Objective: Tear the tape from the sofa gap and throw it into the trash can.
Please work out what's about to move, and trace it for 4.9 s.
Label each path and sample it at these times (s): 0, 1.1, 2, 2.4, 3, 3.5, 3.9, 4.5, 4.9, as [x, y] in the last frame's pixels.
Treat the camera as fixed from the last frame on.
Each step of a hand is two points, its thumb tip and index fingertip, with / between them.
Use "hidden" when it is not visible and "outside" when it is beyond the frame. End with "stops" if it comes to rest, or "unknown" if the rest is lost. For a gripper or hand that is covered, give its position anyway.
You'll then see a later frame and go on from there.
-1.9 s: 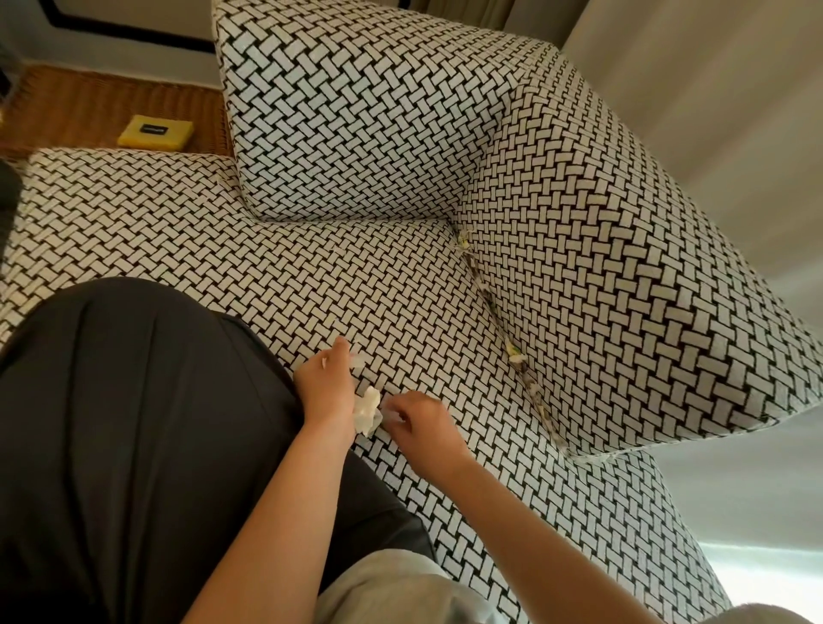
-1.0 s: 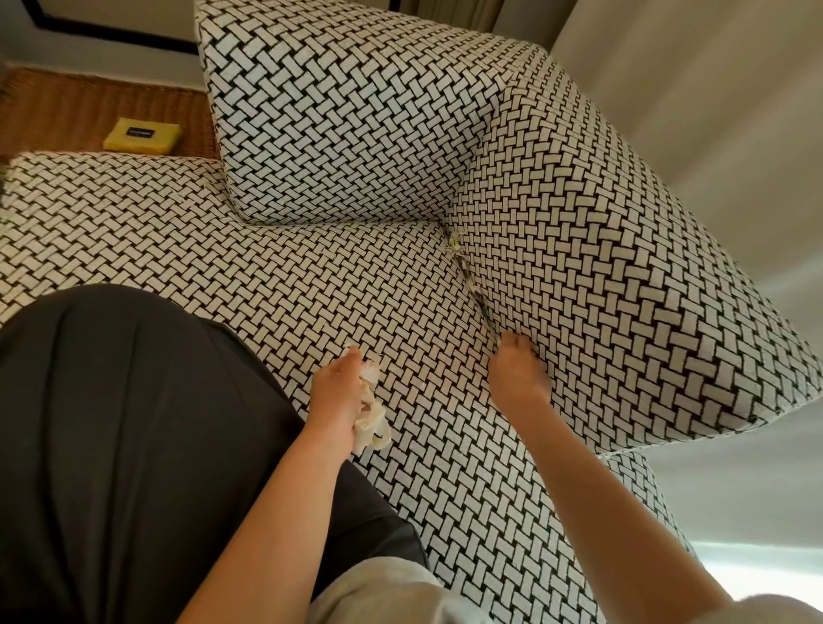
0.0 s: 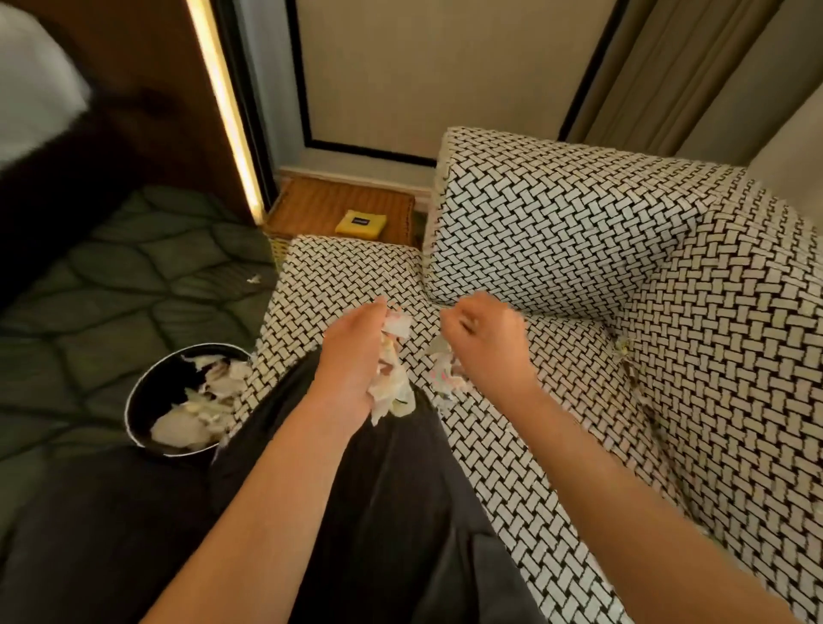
crumpled white tape wad: [391, 380] [120, 304] [186, 349] [194, 369] [200, 365] hidden hidden hidden hidden
small crumpled tape piece: [445, 369] [92, 268] hidden hidden hidden hidden hidden hidden hidden
left hand: [383, 299]/[396, 313] [81, 272]/[110, 276] [175, 341]/[170, 340] [180, 372]/[175, 364] [179, 349]/[186, 352] [220, 295]/[233, 300] [449, 319]/[460, 322] [530, 395]/[535, 400] [528, 384]/[534, 390]
right hand: [448, 309]/[455, 338] [127, 267]/[117, 266] [191, 337]/[180, 334] [199, 367]/[194, 371] [195, 332]/[199, 346] [268, 292]/[260, 286] [470, 326]/[460, 315] [638, 412]/[652, 406] [642, 402]/[641, 409]

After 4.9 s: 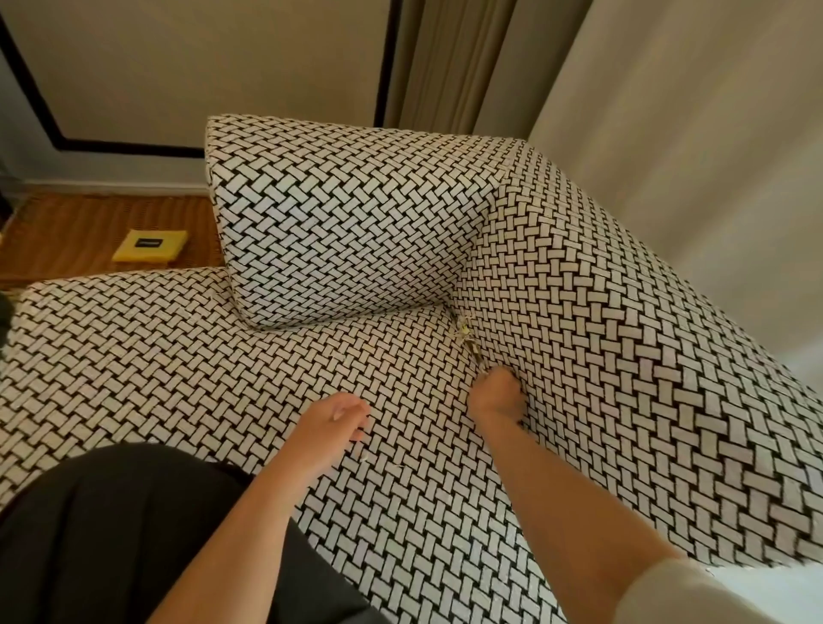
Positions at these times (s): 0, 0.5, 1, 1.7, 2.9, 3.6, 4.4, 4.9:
translucent tape scrap: [484, 370] [480, 363] [360, 406] [343, 405] [310, 409] [329, 401] [319, 406] [326, 401]
left hand: [368, 406]/[377, 408] [368, 402]/[377, 407] [371, 390]/[396, 406] [345, 392]/[348, 423] [304, 405]/[318, 394] [329, 393]/[339, 388] [322, 393]/[334, 392] [328, 388]/[338, 387]
right hand: [485, 377]/[487, 383] [488, 374]/[484, 376] [370, 426]/[358, 428] [429, 406]/[456, 377] [319, 357]/[340, 346] [466, 352]/[460, 321] [450, 324]/[462, 324] [450, 326]/[458, 332]

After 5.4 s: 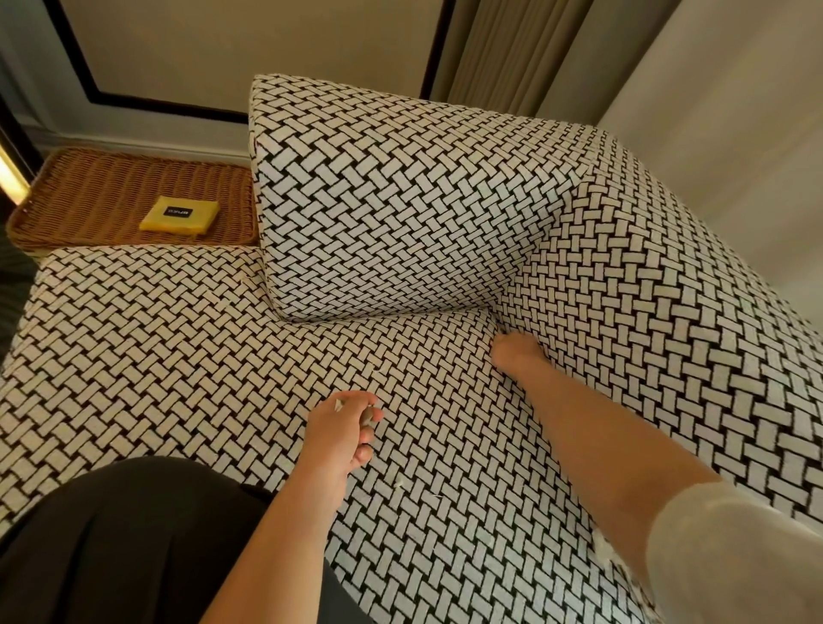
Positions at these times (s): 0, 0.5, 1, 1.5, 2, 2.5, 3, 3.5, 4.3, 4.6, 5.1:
translucent tape scrap: [366, 414] [372, 417] [371, 418] [371, 432] [314, 453] hidden hidden hidden hidden hidden hidden
teal patterned tape piece: hidden hidden hidden [503, 377] [437, 403] hidden hidden hidden outside outside hidden
left hand: [369, 400]/[381, 400] [374, 402]/[387, 403] [372, 401]/[384, 400] [375, 419]/[386, 422] [351, 432]/[362, 454] outside outside outside outside outside [91, 547]/[140, 556]
right hand: [510, 342]/[507, 343] [511, 345]/[512, 356] [513, 348]/[505, 362] [493, 358]/[498, 384] [414, 390]/[425, 431] [2, 420]/[76, 514] outside outside outside outside [204, 448]/[188, 443]

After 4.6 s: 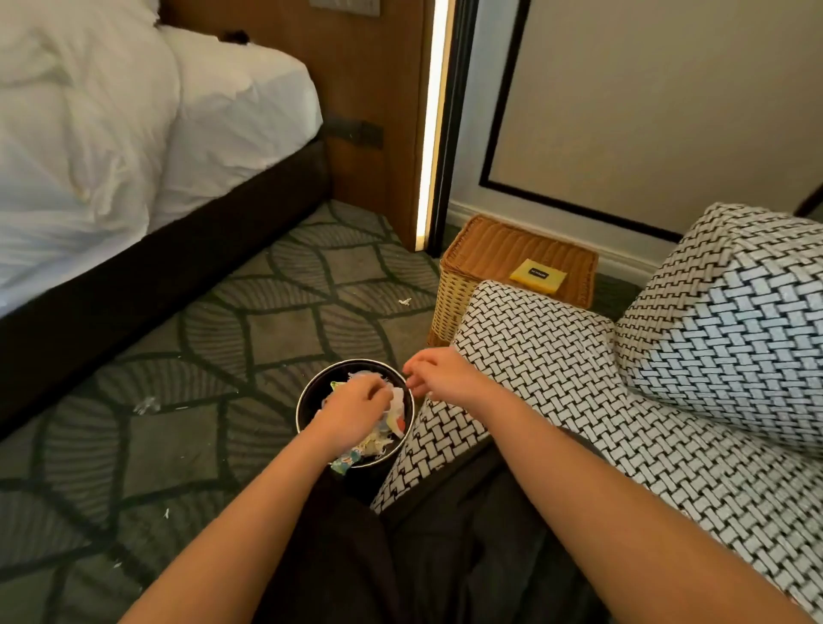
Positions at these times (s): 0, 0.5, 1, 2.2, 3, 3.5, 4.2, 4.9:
left hand: [387, 389]/[392, 406] [712, 479]/[724, 502] outside outside outside outside outside outside
right hand: [415, 364]/[404, 375] [708, 459]/[674, 449] outside outside outside outside outside outside

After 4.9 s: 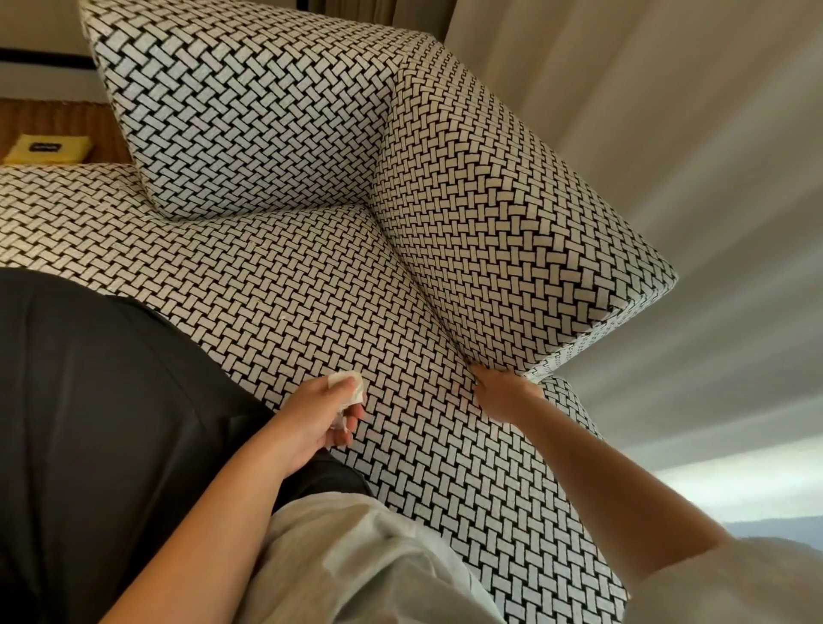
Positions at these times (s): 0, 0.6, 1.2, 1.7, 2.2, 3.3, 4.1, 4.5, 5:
white tape strip bunch: [347, 390] [341, 388] [352, 400] [335, 384] [346, 408] [350, 403] [348, 409] [339, 427] [346, 410]
white tape scrap: hidden hidden hidden hidden [541, 389] [538, 383] [431, 408] [358, 413] hidden
left hand: [357, 379]/[368, 391] [351, 376]/[363, 387] [357, 377]/[378, 389] [339, 363]/[358, 379] [361, 370]/[365, 413] [361, 372]/[364, 414] [363, 398]/[376, 409] [361, 377]/[377, 418] [367, 373]/[362, 415]
right hand: [481, 387]/[470, 364] [481, 389]/[485, 379] [363, 381]/[358, 381] [374, 391]/[360, 379] [525, 391]/[541, 379] [540, 384]/[536, 384] [443, 411]/[443, 410] [351, 417]/[344, 409] [423, 405]/[415, 392]

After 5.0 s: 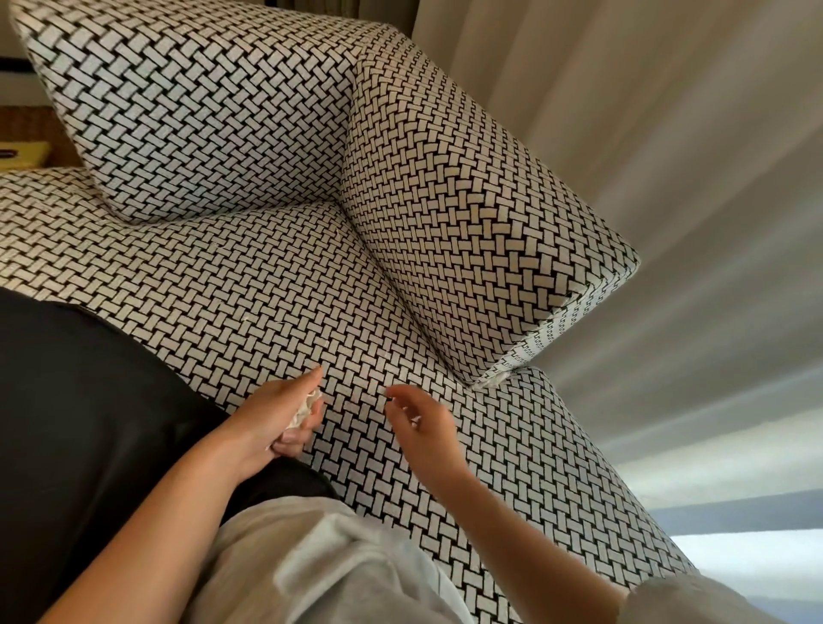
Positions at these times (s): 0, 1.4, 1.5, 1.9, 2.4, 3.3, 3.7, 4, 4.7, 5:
white tape strip bunch: [305, 409] [310, 410] [308, 412] [302, 417] [282, 401] outside outside outside outside outside
white tape scrap: [494, 380] [484, 385] [473, 389] [370, 400] [286, 385] hidden hidden hidden hidden hidden
left hand: [326, 370]/[322, 414] [333, 374]/[328, 413] [332, 374]/[327, 414] [320, 375]/[329, 403] [290, 342]/[327, 367] outside outside outside outside outside
right hand: [388, 401]/[381, 387] [492, 381]/[486, 392] [486, 386]/[475, 397] [390, 399]/[370, 402] [290, 361]/[289, 347] outside outside outside outside outside

